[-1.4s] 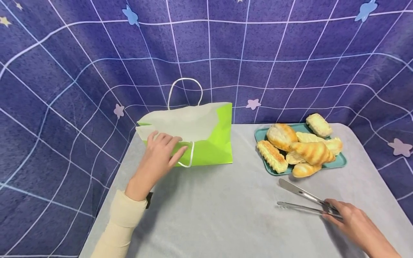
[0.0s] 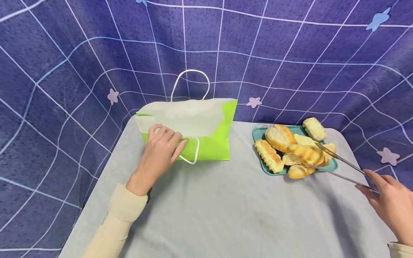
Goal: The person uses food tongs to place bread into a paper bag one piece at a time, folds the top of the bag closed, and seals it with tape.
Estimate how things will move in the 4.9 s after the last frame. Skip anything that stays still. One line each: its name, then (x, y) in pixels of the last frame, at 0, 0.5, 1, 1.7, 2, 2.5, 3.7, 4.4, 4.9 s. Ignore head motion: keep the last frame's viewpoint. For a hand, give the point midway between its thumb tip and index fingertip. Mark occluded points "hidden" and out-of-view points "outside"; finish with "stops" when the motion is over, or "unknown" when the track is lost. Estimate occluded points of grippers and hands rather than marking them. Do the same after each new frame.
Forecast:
metal food tongs: (342, 171) (341, 170) (338, 170) (320, 149) (279, 128) (224, 120) (229, 122) (263, 113) (312, 123)
striped croissant: (307, 155) (307, 155) (308, 154) (282, 126) (239, 109) (190, 113) hidden hidden hidden
right hand: (358, 178) (354, 180) (353, 180) (342, 163) (298, 138) (238, 124) (238, 127) (274, 124) (322, 135)

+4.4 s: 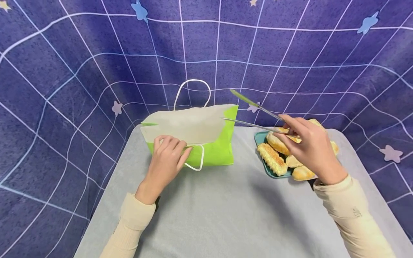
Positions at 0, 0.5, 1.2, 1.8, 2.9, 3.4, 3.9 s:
metal food tongs: (261, 117) (310, 125) (316, 147) (314, 151) (306, 151) (307, 150) (309, 147)
round golden bread roll: (278, 141) (278, 141) (278, 141) (278, 141) (282, 139) (284, 138) (284, 131)
right hand: (273, 127) (321, 136) (324, 159) (321, 163) (315, 167) (317, 166) (320, 158)

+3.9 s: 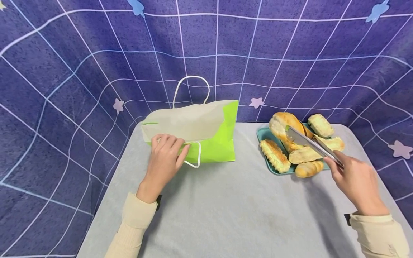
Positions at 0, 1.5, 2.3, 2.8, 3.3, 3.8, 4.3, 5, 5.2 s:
metal food tongs: (312, 144) (241, 118) (232, 124) (227, 124) (246, 123) (284, 127) (298, 139) (299, 154) (299, 155)
round golden bread roll: (286, 128) (200, 106) (194, 114) (195, 134) (182, 136) stops
right hand: (324, 155) (256, 127) (245, 131) (243, 133) (258, 133) (293, 140) (307, 152) (307, 165) (305, 166)

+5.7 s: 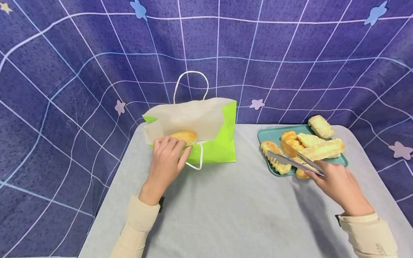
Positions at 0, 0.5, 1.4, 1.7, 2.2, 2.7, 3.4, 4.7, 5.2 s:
metal food tongs: (297, 160) (296, 160) (290, 163) (289, 162) (289, 161) (293, 159) (298, 148) (239, 118) (224, 118)
ridged toasted oblong bread: (276, 158) (276, 158) (274, 156) (274, 155) (274, 156) (274, 150) (271, 132) (204, 100) (191, 105)
right hand: (303, 167) (301, 170) (299, 176) (297, 177) (298, 177) (300, 173) (305, 160) (252, 129) (236, 126)

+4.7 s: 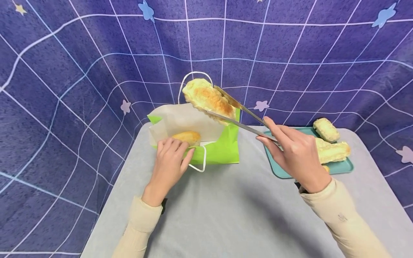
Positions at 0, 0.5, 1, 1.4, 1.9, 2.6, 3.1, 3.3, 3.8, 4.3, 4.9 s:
metal food tongs: (244, 119) (229, 118) (230, 124) (235, 121) (285, 122) (337, 139) (347, 136) (346, 136) (345, 136) stops
ridged toasted oblong bread: (209, 100) (196, 106) (199, 116) (215, 133) stops
right hand: (257, 129) (241, 127) (240, 130) (247, 130) (295, 135) (345, 150) (356, 149) (355, 150) (352, 149) (349, 148) (348, 147)

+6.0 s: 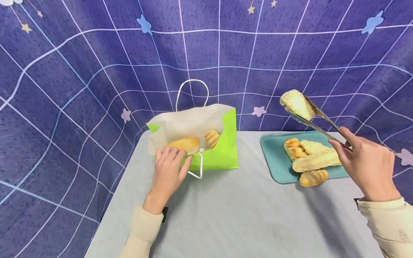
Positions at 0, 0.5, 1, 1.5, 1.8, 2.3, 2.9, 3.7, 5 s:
metal food tongs: (321, 125) (293, 125) (247, 127) (228, 132) (227, 134) (232, 131) (267, 132) (321, 161) (341, 173)
small pale rectangular bread: (297, 105) (264, 103) (215, 109) (195, 117) (193, 122) hidden hidden hidden hidden
right hand: (330, 135) (304, 136) (262, 136) (238, 139) (234, 140) (242, 140) (275, 146) (329, 177) (349, 193)

